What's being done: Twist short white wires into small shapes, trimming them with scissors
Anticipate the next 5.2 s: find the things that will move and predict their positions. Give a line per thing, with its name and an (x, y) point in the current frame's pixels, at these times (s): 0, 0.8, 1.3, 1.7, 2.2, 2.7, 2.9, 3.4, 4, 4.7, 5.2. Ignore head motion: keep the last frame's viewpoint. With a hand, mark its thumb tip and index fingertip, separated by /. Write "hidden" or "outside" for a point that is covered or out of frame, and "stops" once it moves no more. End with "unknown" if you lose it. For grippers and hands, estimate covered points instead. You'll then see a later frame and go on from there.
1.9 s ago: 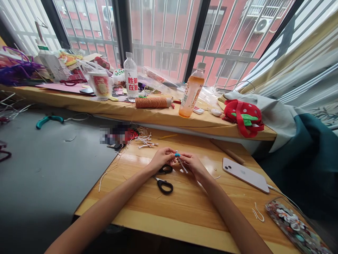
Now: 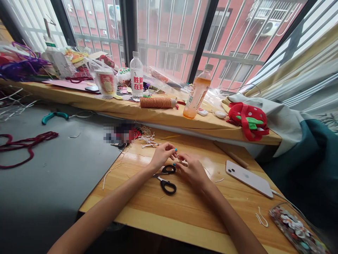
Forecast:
short white wire piece: (178, 157) (183, 155) (181, 158) (180, 159) (181, 158) (183, 161) (183, 160) (187, 158) stops
left hand: (177, 150)/(176, 150) (177, 155)/(177, 155) (180, 163)/(182, 155) (178, 159)/(181, 157) (176, 159)/(175, 160) (179, 162)/(182, 164) (179, 163)/(182, 165) (175, 160)/(179, 161) (174, 159)/(179, 160) (179, 162)/(183, 167) (178, 162)/(183, 167)
right hand: (178, 162)/(177, 158) (188, 153)/(185, 159) (185, 155)/(181, 161) (183, 156)/(180, 162) (186, 155)/(184, 161) (186, 156)/(186, 162) (188, 155)/(187, 161) (191, 151)/(187, 157) (191, 149)/(190, 154) (192, 147)/(191, 155) (192, 147)/(192, 155)

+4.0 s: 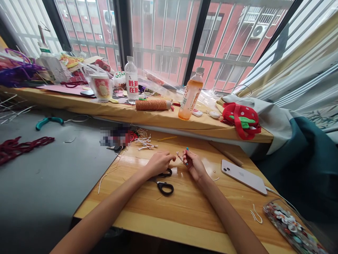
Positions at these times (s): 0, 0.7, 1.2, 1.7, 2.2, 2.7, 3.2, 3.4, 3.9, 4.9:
black-handled scissors: (163, 182) (163, 182) (163, 182) (163, 182) (163, 182) (163, 182) (169, 180) (176, 179) (180, 158) (177, 164)
short white wire piece: (182, 158) (184, 159) (184, 159) (182, 154) (182, 158) (168, 146) (163, 140) (161, 139) (163, 141) (167, 145)
left hand: (170, 160)/(175, 161) (175, 163)/(179, 167) (174, 163)/(179, 168) (173, 160)/(174, 164) (173, 162)/(180, 153) (169, 149)/(172, 150) (161, 141)/(165, 141) (159, 139)/(163, 140) (159, 139)/(161, 141) (163, 144)/(165, 144)
right hand: (186, 149)/(185, 154) (187, 148)/(187, 155) (187, 147)/(187, 155) (189, 148)/(188, 158) (191, 147)/(185, 152) (184, 153)/(182, 148) (179, 184)/(177, 180) (186, 181)/(179, 170) (179, 161)/(176, 155) (177, 161)/(171, 164)

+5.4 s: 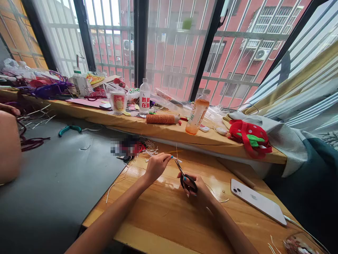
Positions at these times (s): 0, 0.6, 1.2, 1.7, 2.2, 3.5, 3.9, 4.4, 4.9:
short white wire piece: (175, 159) (177, 162) (174, 158) (174, 160) (174, 160) (172, 158) (172, 161) (174, 164) (161, 145)
left hand: (171, 157)/(172, 158) (172, 160)/(173, 161) (169, 155)/(170, 157) (170, 156)/(172, 157) (171, 158)/(173, 159) (170, 156)/(172, 157) (169, 155)/(171, 158) (171, 157)/(173, 160) (157, 146)/(159, 149)
right hand: (184, 177)/(178, 179) (183, 177)/(179, 179) (190, 179)/(180, 181) (186, 178)/(178, 182) (184, 179)/(177, 182) (182, 181)/(182, 186) (181, 184)/(181, 185) (179, 182)/(181, 183) (182, 184)/(181, 169)

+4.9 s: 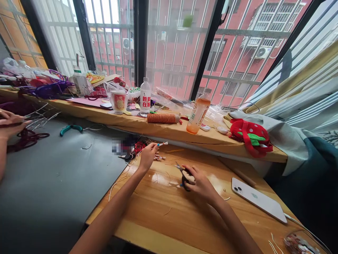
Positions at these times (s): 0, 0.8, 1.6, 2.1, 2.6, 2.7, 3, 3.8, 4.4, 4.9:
black-handled scissors: (185, 176) (184, 201) (184, 201) (184, 201) (184, 201) (184, 201) (184, 201) (184, 201) (184, 201) (187, 196)
short white wire piece: (162, 144) (184, 178) hidden hidden hidden hidden hidden hidden hidden hidden
bunch of short white wires: (158, 157) (158, 157) (170, 165) (175, 185) (204, 174) (206, 177) (192, 189) (191, 178) (198, 184) (221, 180)
left hand: (158, 145)/(160, 148) (183, 175)/(181, 181) (169, 162)/(168, 163) (169, 151)/(178, 155) unknown
right hand: (184, 183)/(182, 168) (190, 168)/(186, 173) (191, 172)/(191, 174) (191, 164)/(181, 165) (197, 168)/(198, 164) (200, 169)/(200, 165) (188, 171)/(182, 168) (188, 169)/(187, 177) (196, 164)/(188, 170) (212, 162)/(210, 164)

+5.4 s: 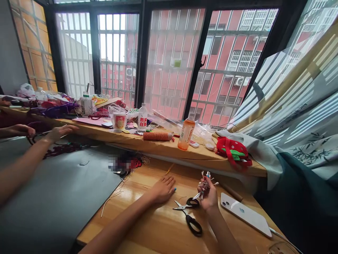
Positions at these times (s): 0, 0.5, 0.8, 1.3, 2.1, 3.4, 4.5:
black-handled scissors: (189, 212) (189, 212) (189, 212) (189, 212) (189, 212) (189, 212) (169, 183)
bunch of short white wires: (205, 185) (204, 187) (206, 188) (204, 188) (195, 182) (230, 171) (176, 187)
left hand: (174, 187)/(175, 179) (155, 183)/(161, 175) (167, 184)/(169, 176) (164, 188)/(167, 178) (151, 197)/(156, 186) (219, 222)/(213, 201) (160, 183)/(163, 173)
right hand: (205, 176)/(205, 178) (207, 178)/(205, 180) (208, 179)/(206, 181) (206, 179)/(204, 180) (194, 180)/(196, 184) (227, 174)/(228, 174) (181, 176)/(172, 176)

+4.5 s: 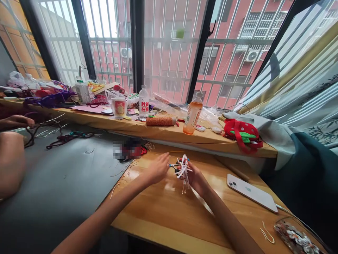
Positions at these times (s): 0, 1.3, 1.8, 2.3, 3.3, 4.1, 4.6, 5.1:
black-handled scissors: (176, 168) (151, 161) stops
bunch of short white wires: (184, 171) (189, 171) (184, 167) (196, 168) stops
short white wire piece: hidden hidden hidden hidden (179, 164) (181, 169) (177, 174) (178, 173)
left hand: (167, 168)/(169, 159) (170, 171)/(168, 162) (178, 170)/(179, 165) (176, 162)/(178, 169) (171, 159)/(173, 161) (179, 167)/(181, 170) (179, 166)/(176, 170) (177, 171)/(177, 173)
right hand: (188, 161)/(179, 161) (212, 162)/(208, 160) (190, 165)/(187, 164) (191, 164)/(190, 164) (187, 165)/(185, 167) (184, 167)/(181, 169) (176, 175)/(173, 175) (179, 175)/(177, 177)

